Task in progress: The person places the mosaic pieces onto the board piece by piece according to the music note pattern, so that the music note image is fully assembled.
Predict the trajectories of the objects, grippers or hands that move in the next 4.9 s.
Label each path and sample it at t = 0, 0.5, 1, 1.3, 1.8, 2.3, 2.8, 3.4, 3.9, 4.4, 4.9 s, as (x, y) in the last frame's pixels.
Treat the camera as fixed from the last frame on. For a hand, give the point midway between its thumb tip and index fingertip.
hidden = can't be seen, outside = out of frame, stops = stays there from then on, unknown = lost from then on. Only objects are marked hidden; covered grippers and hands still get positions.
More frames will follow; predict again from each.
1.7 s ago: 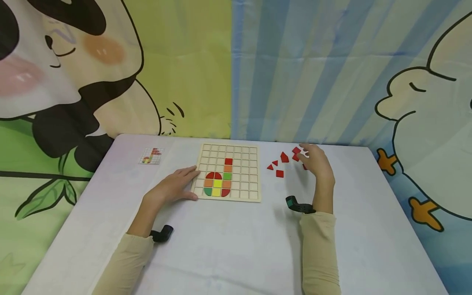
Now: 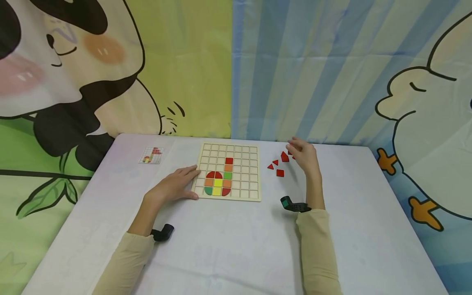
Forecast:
red square tile: hidden hidden (276, 167) (277, 164) (263, 153) (233, 150) (230, 153) stops
right hand: (288, 144) (273, 151) (274, 161) (274, 168) (262, 154) (233, 149) (229, 152) (230, 155) (262, 140) (299, 153) (298, 158)

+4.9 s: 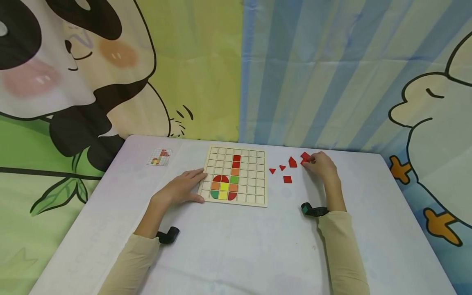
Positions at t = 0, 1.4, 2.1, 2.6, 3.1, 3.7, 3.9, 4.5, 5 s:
red square tile: (305, 162) (238, 150) stops
red triangle tile: (282, 167) (282, 167) (282, 167) (282, 167) (282, 167) (283, 166) (282, 166) (259, 149) (245, 151)
right hand: (306, 163) (237, 150) (236, 151) (241, 150) (286, 158) (281, 169) (280, 169) (258, 150) (242, 152)

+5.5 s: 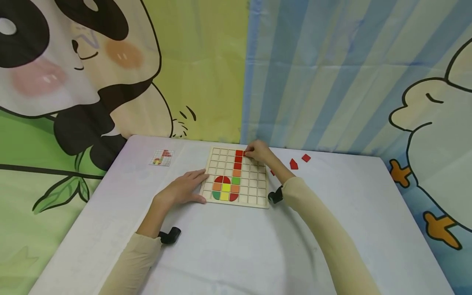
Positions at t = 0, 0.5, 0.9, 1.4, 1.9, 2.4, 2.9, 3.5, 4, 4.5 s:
red square tile: (294, 166) (294, 166) (294, 166) (294, 166) (294, 167) (276, 157) (249, 158) (247, 160) stops
right hand: (243, 154) (245, 152) (273, 151) (296, 162) (294, 167) (275, 158) (247, 157) (245, 159) (244, 161) (273, 153)

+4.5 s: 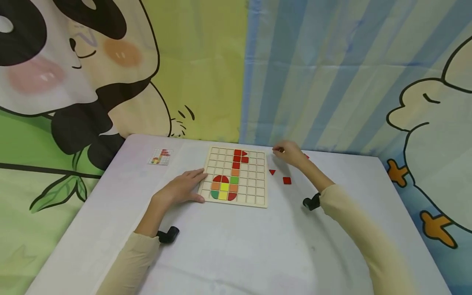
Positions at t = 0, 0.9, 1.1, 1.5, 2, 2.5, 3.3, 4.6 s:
red triangle tile: (291, 160) (291, 160) (291, 160) (291, 160) (282, 155) (267, 156) (252, 159) (251, 160)
right hand: (271, 152) (288, 160) (289, 161) (289, 161) (279, 157) (264, 156) (250, 160) (264, 154)

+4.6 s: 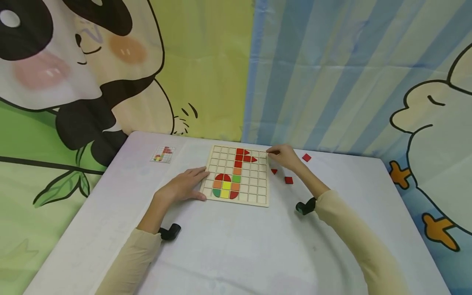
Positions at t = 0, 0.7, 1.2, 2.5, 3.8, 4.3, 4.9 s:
red square tile: (307, 157) (307, 157) (307, 157) (246, 165) stops
right hand: (266, 153) (310, 156) (304, 158) (244, 168) (282, 171) (287, 181) (287, 185)

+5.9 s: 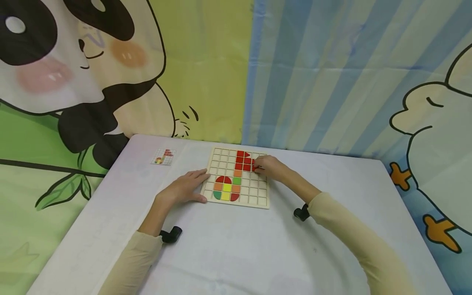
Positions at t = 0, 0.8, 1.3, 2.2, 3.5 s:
red triangle tile: (274, 174) (274, 174) (274, 174) (274, 171) (262, 169)
right hand: (253, 172) (255, 171) (271, 171) (272, 170) (260, 170)

